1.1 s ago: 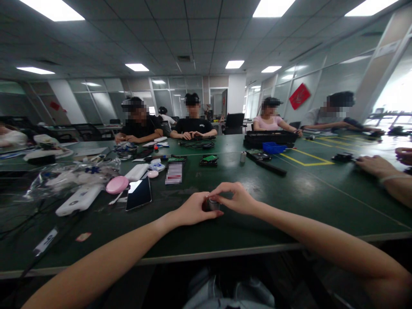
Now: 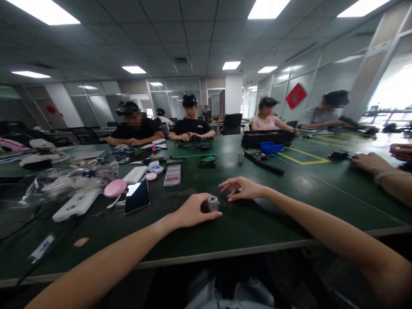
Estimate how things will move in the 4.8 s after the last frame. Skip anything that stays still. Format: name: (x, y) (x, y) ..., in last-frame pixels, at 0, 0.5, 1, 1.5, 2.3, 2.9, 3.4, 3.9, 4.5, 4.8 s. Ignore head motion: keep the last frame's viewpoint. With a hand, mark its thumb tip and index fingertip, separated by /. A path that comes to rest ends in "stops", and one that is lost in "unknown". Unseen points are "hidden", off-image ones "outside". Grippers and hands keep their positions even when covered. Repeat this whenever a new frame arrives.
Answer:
right hand: (232, 203)/(219, 188) (223, 193)/(218, 176) (212, 195)/(209, 185) (211, 199)/(206, 189) (218, 190)/(216, 175) (230, 207)/(219, 195) (213, 199)/(212, 188) (212, 199)/(210, 192) (211, 201)/(209, 193) (219, 196)/(216, 188)

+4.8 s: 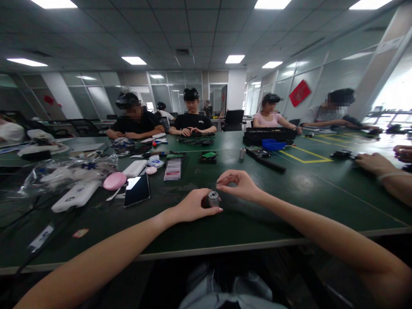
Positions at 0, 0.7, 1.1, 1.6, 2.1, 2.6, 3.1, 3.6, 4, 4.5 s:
right hand: (220, 192)/(218, 184) (228, 202)/(219, 194) (215, 192)/(213, 182) (213, 194)/(212, 188) (213, 196)/(209, 193) (222, 183)/(221, 168) (231, 202)/(222, 193) (221, 186)/(220, 175) (213, 196)/(213, 188) (213, 196)/(211, 191)

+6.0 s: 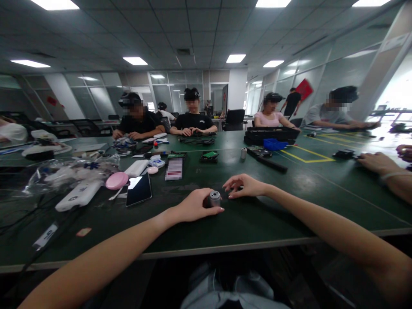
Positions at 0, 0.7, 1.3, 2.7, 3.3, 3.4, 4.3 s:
right hand: (233, 200)/(224, 188) (219, 190)/(217, 176) (214, 195)/(210, 188) (232, 199)/(226, 191) (220, 186)/(219, 186) (216, 190)/(215, 190) (213, 195)/(213, 194)

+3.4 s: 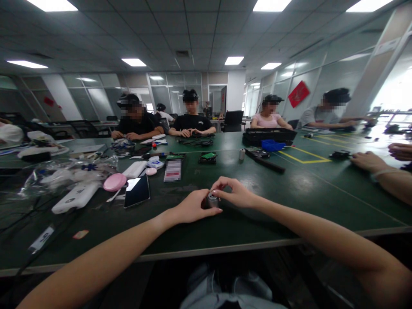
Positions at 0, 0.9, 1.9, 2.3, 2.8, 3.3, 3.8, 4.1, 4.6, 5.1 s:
tiny metal screw: (212, 191) hidden hidden (215, 188) (215, 189) (215, 190) (215, 190) (221, 198) (223, 199) (215, 190)
right hand: (214, 191)/(213, 191) (211, 196)/(211, 195) (228, 202)/(225, 199) (218, 190)/(216, 190) (214, 195)/(211, 193) (213, 196)/(210, 195) (220, 193)/(216, 192) (225, 200)/(222, 199) (225, 201)/(224, 199) (216, 192)/(215, 191)

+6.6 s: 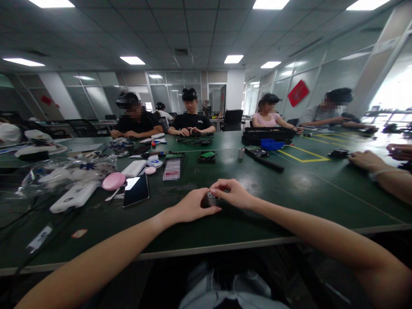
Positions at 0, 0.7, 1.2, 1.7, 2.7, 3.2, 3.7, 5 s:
tiny metal screw: hidden hidden hidden hidden hidden hidden (215, 181) (212, 192)
right hand: (211, 192)/(209, 192) (212, 192)/(209, 193) (211, 192)/(209, 193) (212, 190)/(210, 193) (213, 202)/(208, 194) (214, 194)/(212, 194) (218, 183)/(216, 184) (215, 193)/(213, 193)

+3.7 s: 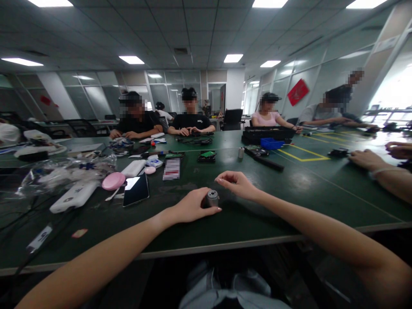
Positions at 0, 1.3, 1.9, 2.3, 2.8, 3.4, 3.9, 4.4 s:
tiny metal screw: (215, 180) (212, 192) (211, 189) hidden hidden hidden hidden hidden
right hand: (218, 182)/(216, 184) (215, 193)/(213, 192) (214, 191)/(211, 191) (214, 193)/(211, 192) stops

